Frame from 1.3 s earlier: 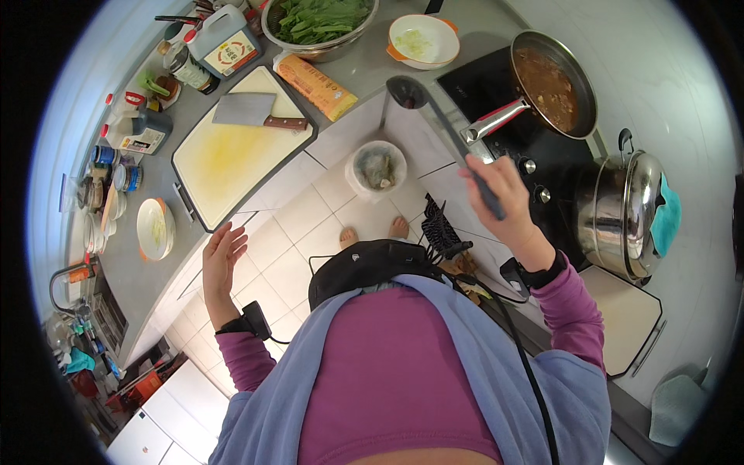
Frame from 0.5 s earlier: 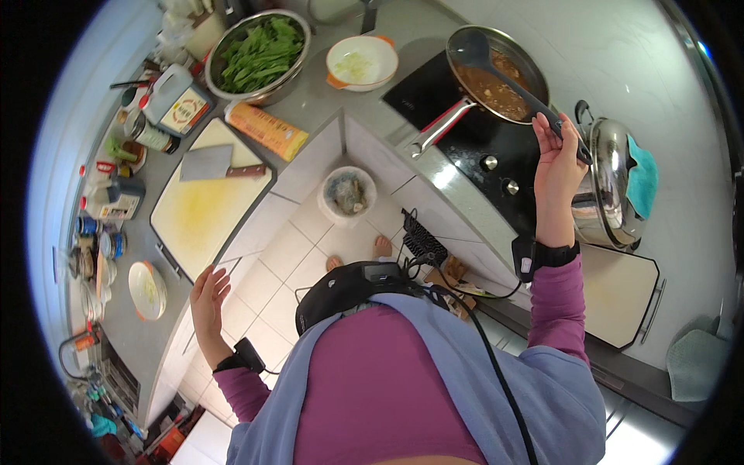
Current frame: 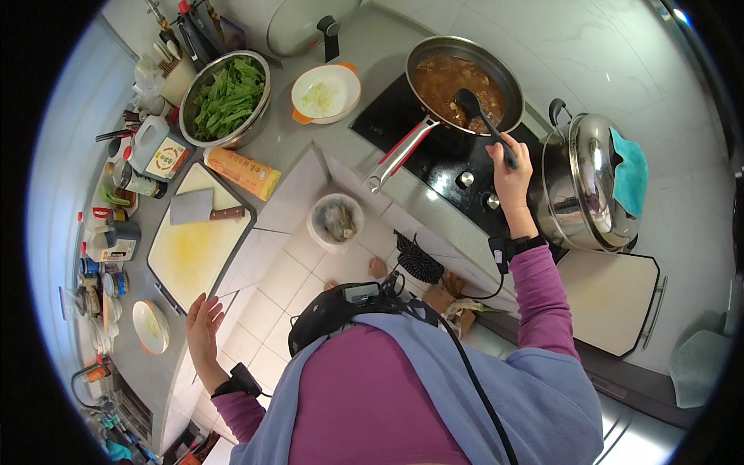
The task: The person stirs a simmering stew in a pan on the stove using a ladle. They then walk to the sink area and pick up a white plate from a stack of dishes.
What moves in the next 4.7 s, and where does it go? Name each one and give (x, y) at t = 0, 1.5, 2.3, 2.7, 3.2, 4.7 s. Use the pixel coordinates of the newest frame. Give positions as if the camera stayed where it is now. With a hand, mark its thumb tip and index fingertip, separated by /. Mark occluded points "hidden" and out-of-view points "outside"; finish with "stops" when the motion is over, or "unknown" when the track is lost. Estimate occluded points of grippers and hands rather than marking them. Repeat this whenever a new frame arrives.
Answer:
dark gray ladle: (488, 123) (488, 128) (507, 124) (486, 126) (474, 119) (487, 128)
left hand: (203, 302)/(205, 293) (211, 297)/(212, 288) (220, 288)/(221, 278) (226, 284)/(227, 275) (214, 262)/(216, 253) (196, 247)/(199, 239)
right hand: (497, 145)/(503, 135) (516, 140)/(510, 135) (534, 145)/(530, 138) (492, 160)/(496, 142) (477, 152)/(478, 134) (497, 165)/(495, 147)

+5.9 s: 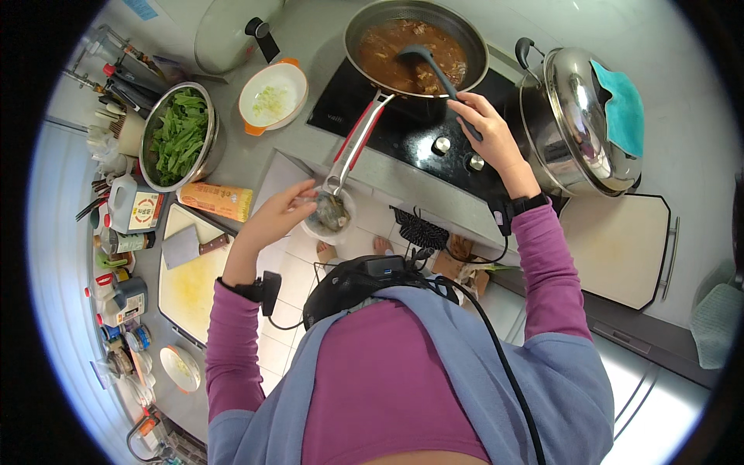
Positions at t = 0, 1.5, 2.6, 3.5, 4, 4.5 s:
dark gray ladle: (444, 81) (436, 67) (387, 61) (405, 65) (399, 77) (422, 82)
left hand: (311, 209)/(309, 183) (216, 240)/(214, 221) unknown
right hand: (462, 120)/(452, 103) (449, 100)/(449, 78) (398, 94)/(397, 75) (421, 82)/(425, 73) (411, 107)/(415, 91) (457, 99)/(454, 91)

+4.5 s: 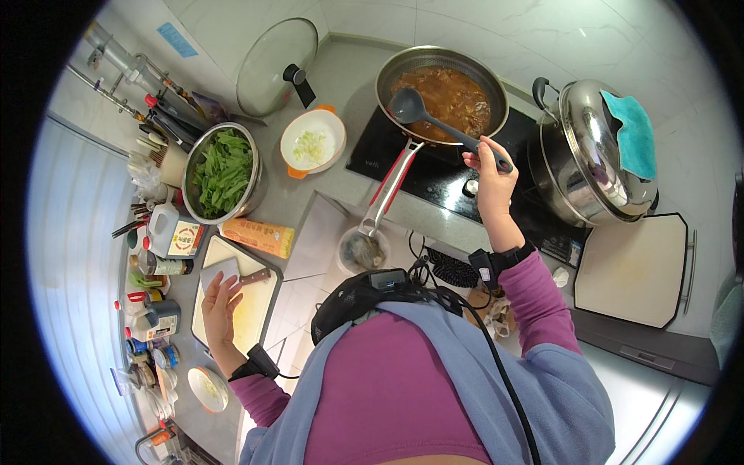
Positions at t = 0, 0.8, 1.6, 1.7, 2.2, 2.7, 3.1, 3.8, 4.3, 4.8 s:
dark gray ladle: (451, 130) (466, 133) (457, 143) (455, 143) (464, 138) (455, 140) (467, 138) (482, 146) (477, 146) (484, 145)
right hand: (483, 145)/(480, 137) (506, 144)/(499, 141) (473, 176)/(473, 158) (470, 177)/(470, 159) (487, 162)/(487, 150) (472, 172)/(472, 157) (501, 149)/(496, 145) (514, 169)/(510, 160) (521, 155)/(513, 150) (533, 149)/(524, 148)

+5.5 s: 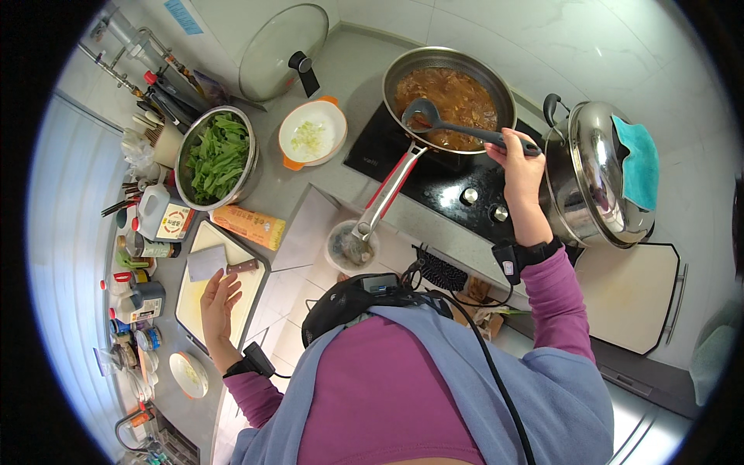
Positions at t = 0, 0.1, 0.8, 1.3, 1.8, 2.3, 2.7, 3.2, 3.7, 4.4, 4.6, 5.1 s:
dark gray ladle: (468, 130) (461, 129) (423, 144) (419, 149) (449, 135) (473, 139) (477, 137) (490, 134) (480, 137) (348, 237) (348, 254) (345, 257)
left hand: (223, 282)/(223, 270) (222, 282)/(222, 271) (219, 266)/(221, 255) (214, 269)/(216, 257) (218, 279)/(219, 267) (232, 296)/(231, 284) (256, 322)/(253, 310) (259, 329)/(256, 316) (248, 346)/(247, 334) (242, 382)/(241, 371) (242, 386)/(241, 375) (240, 397)/(239, 387)
right hand: (508, 132)/(501, 130) (497, 132)/(491, 129) (427, 175)/(433, 158) (421, 183)/(426, 166) (474, 149)/(473, 143) (517, 142)/(511, 147) (521, 133)/(515, 137) (539, 132)/(532, 138) (540, 139)/(533, 143) (401, 227)/(395, 225) (381, 253)/(379, 246) (357, 274)/(351, 265)

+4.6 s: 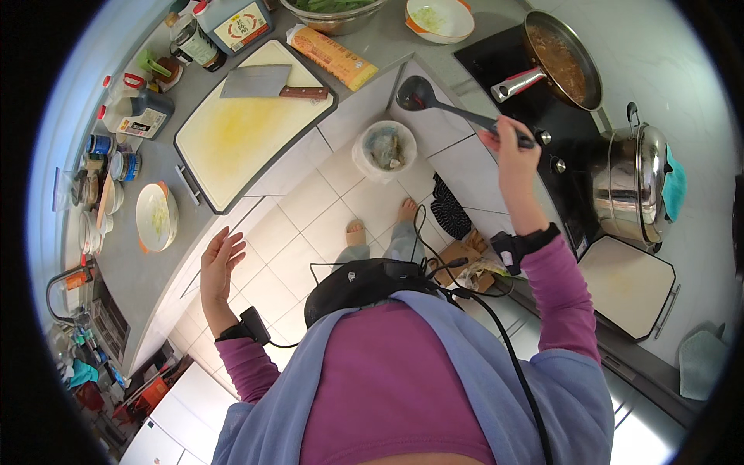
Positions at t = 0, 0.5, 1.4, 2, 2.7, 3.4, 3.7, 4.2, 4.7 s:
dark gray ladle: (463, 113) (428, 129) (480, 125) (603, 92) (578, 91) (583, 73) (591, 86) (578, 93) (586, 106)
left hand: (229, 239)/(229, 227) (217, 256)/(217, 244) (248, 200)/(250, 188) (421, 109)/(419, 91) (499, 105)/(503, 67) (481, 88)/(497, 53) (473, 73)/(491, 44) (469, 55)/(488, 34) (464, 47)/(473, 34)
right hand: (503, 123)/(496, 121) (430, 151)/(432, 138) (536, 148)/(526, 146) (634, 128)/(627, 123) (576, 116)/(579, 103) (585, 98)/(585, 84) (590, 114)/(591, 100) (572, 119)/(577, 105) (588, 140)/(590, 124)

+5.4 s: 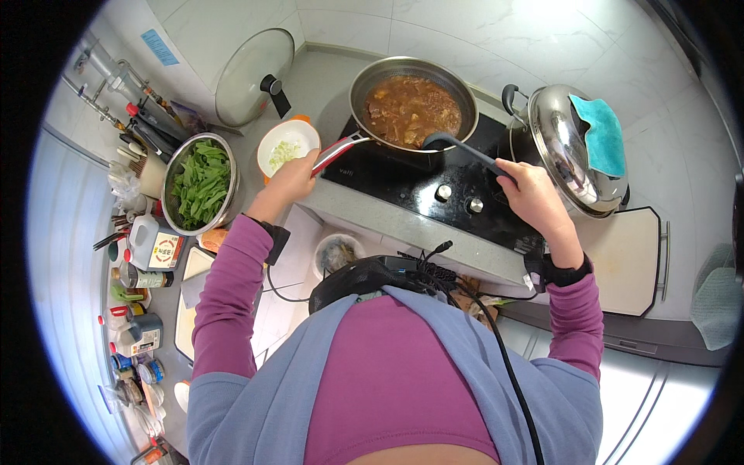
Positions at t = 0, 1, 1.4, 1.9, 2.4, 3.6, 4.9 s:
dark gray ladle: (474, 152) (453, 105) (445, 82) (461, 113) (432, 135) (431, 134) (471, 158)
right hand: (501, 179)/(498, 163) (472, 132)/(474, 119) (457, 110)/(459, 93) (474, 135)/(479, 136) (447, 164)/(452, 157) (453, 161)/(449, 143) (481, 200)/(484, 186)

